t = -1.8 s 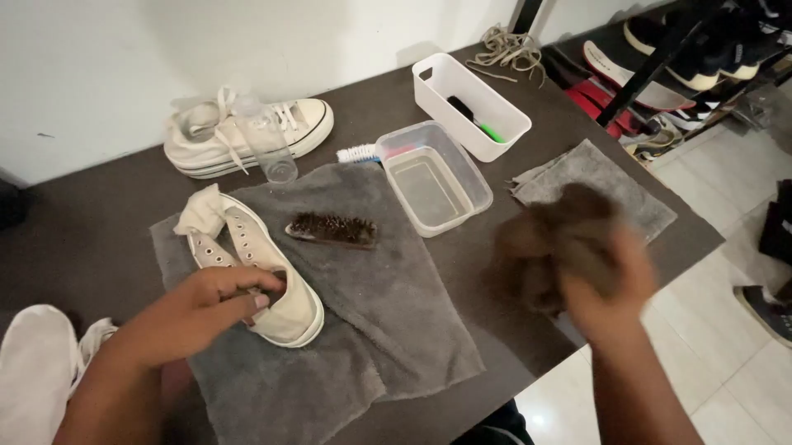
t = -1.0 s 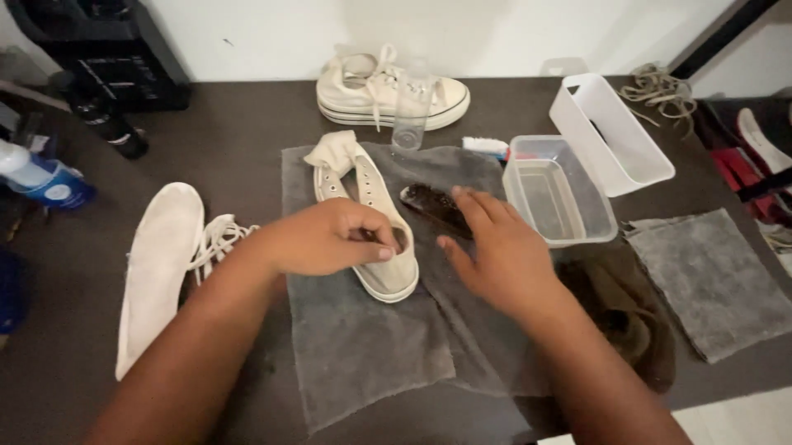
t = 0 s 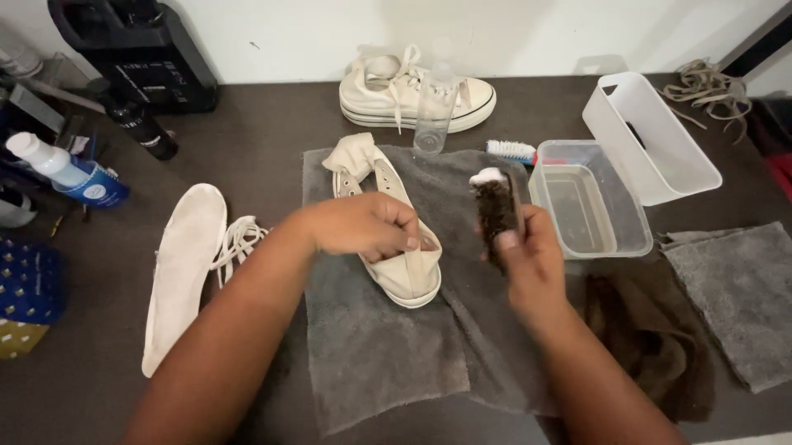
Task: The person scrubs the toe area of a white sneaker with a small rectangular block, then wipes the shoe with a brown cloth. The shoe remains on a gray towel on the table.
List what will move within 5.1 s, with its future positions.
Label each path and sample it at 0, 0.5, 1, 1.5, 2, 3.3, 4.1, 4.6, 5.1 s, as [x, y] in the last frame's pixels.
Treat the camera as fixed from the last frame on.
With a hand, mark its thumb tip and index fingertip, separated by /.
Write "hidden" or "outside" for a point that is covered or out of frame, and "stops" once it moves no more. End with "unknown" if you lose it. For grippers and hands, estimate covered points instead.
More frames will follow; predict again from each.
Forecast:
wooden shoe brush: [497, 215] [446, 260] [448, 256] [450, 254] [452, 246] [467, 236] [486, 243] [476, 238] [416, 282]
right hand: [504, 231]/[501, 218] [451, 273]/[451, 233] [435, 304]/[440, 240] [423, 302]/[441, 238] [419, 272]/[437, 225] [434, 256]/[452, 222] [452, 284]/[477, 235] [436, 271]/[460, 232] [388, 328]/[394, 286]

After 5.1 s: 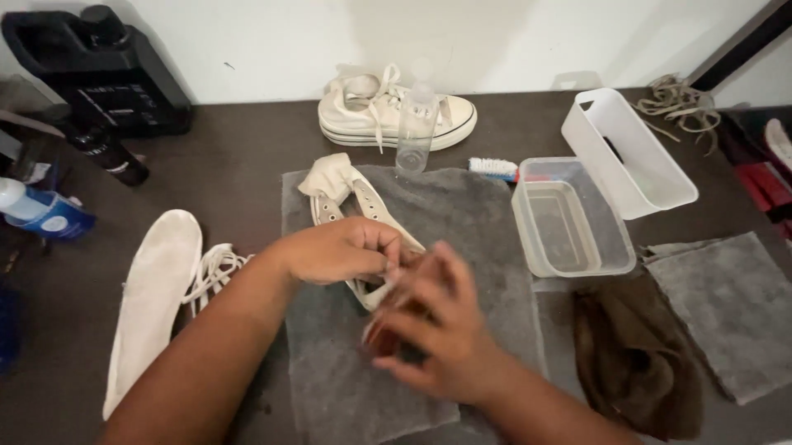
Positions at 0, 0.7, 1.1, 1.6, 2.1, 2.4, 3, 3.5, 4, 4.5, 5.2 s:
wooden shoe brush: [402, 305] [406, 299] [411, 295] [439, 272] [418, 295] [405, 305] [402, 309] [445, 269] [402, 303] [439, 270] [448, 265]
left hand: [390, 273]/[388, 276] [390, 270]/[380, 270] [389, 269]/[385, 273] [387, 270]/[384, 271] [392, 265]/[388, 269] [389, 267]/[387, 270] [387, 270]/[384, 271] [399, 264]/[397, 275] [390, 265]/[392, 270] [403, 260]/[391, 268] [403, 255]/[393, 267]
right hand: [373, 359]/[378, 315] [374, 353]/[384, 309] [383, 352]/[390, 306] [402, 313]/[415, 278] [392, 352]/[396, 306] [375, 358]/[380, 316] [376, 370]/[378, 321] [410, 312]/[426, 264] [371, 365]/[374, 319] [410, 307]/[420, 268] [412, 299]/[433, 259]

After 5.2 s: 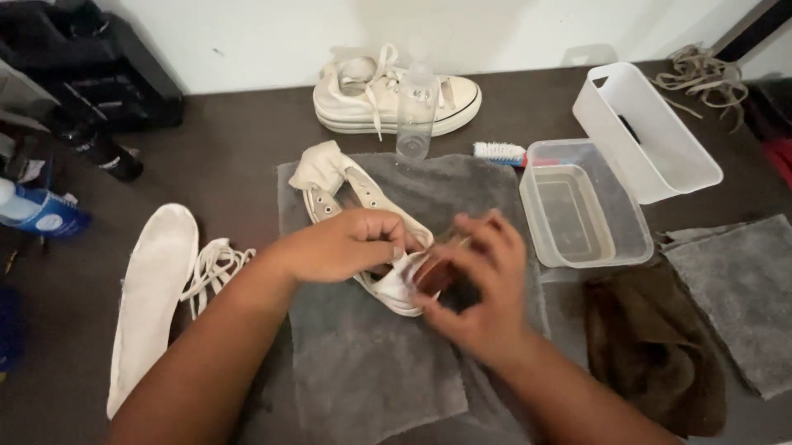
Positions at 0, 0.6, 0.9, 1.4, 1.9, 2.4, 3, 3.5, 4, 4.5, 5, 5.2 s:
wooden shoe brush: [450, 258] [436, 275] [420, 290] [431, 276] [421, 288] [433, 268] [451, 255] [397, 312] [456, 252] [404, 291] [434, 263] [397, 297]
right hand: [413, 294]/[435, 252] [404, 322]/[411, 277] [392, 350]/[400, 305] [397, 330]/[409, 282] [395, 351]/[402, 299] [387, 320]/[403, 276] [416, 288]/[442, 245] [367, 370]/[370, 325] [416, 291]/[443, 245] [374, 352]/[382, 300] [400, 322]/[412, 267] [365, 355]/[367, 314]

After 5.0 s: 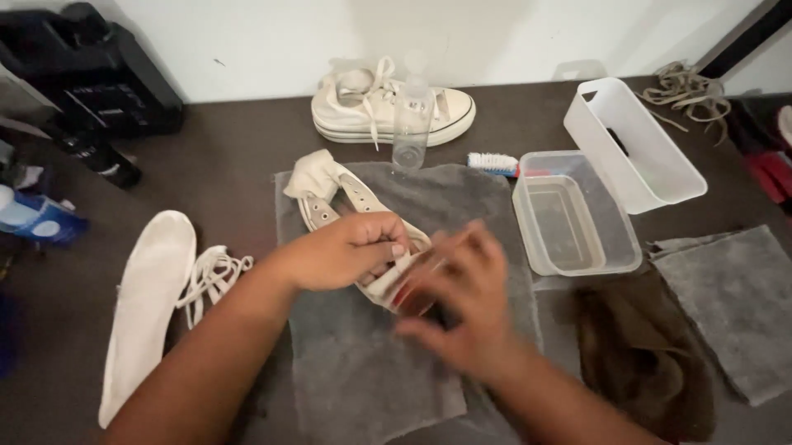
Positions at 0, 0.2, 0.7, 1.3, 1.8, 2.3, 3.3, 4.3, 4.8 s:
wooden shoe brush: [431, 272] [394, 305] [433, 272] [414, 293] [448, 266] [433, 290] [432, 279] [434, 267] [426, 273]
right hand: [397, 329]/[410, 275] [363, 363]/[364, 322] [399, 318]/[415, 276] [388, 350]/[395, 299] [415, 309]/[428, 264] [406, 339]/[410, 295] [400, 331]/[408, 282] [397, 322]/[412, 268] [384, 321]/[401, 275]

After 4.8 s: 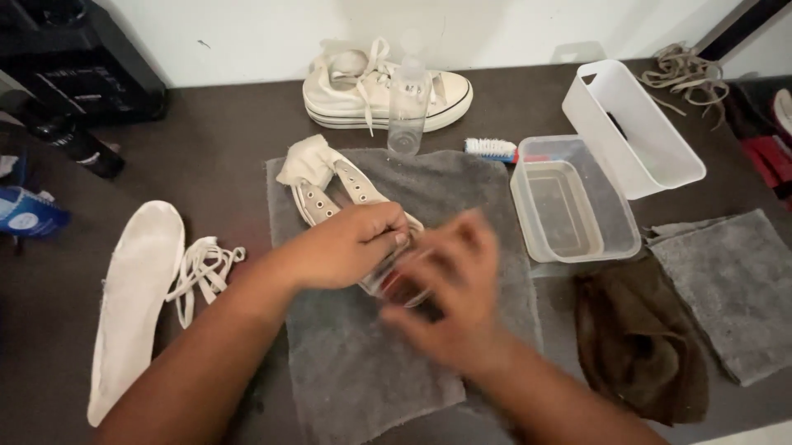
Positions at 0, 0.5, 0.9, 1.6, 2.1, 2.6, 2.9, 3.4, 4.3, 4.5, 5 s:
wooden shoe brush: [423, 262] [420, 263] [448, 240] [446, 244] [405, 279] [451, 243] [452, 241] [417, 284] [429, 265] [463, 236] [409, 292]
right hand: [381, 312]/[398, 265] [384, 320]/[400, 268] [407, 273]/[433, 231] [400, 282]/[424, 236] [374, 338]/[384, 282] [414, 282]/[437, 236] [420, 273]/[443, 228] [390, 348]/[398, 292] [403, 322]/[415, 267] [428, 265]/[455, 223] [380, 356]/[390, 303]

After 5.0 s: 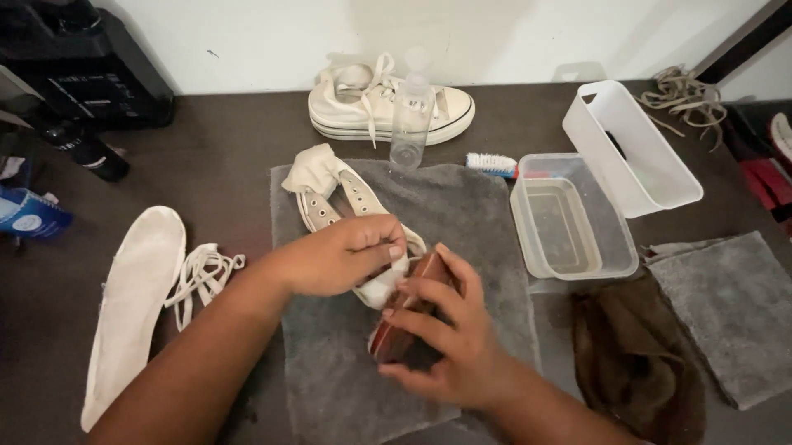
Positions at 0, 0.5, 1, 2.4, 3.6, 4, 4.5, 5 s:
wooden shoe brush: [408, 307] [453, 254] [395, 303] [410, 299] [433, 272] [408, 301] [451, 250] [405, 293]
right hand: [378, 369]/[389, 317] [417, 289]/[445, 242] [353, 360]/[366, 311] [388, 366]/[396, 308] [393, 327]/[417, 269] [382, 365]/[390, 307] [417, 281]/[444, 240] [369, 351]/[387, 297]

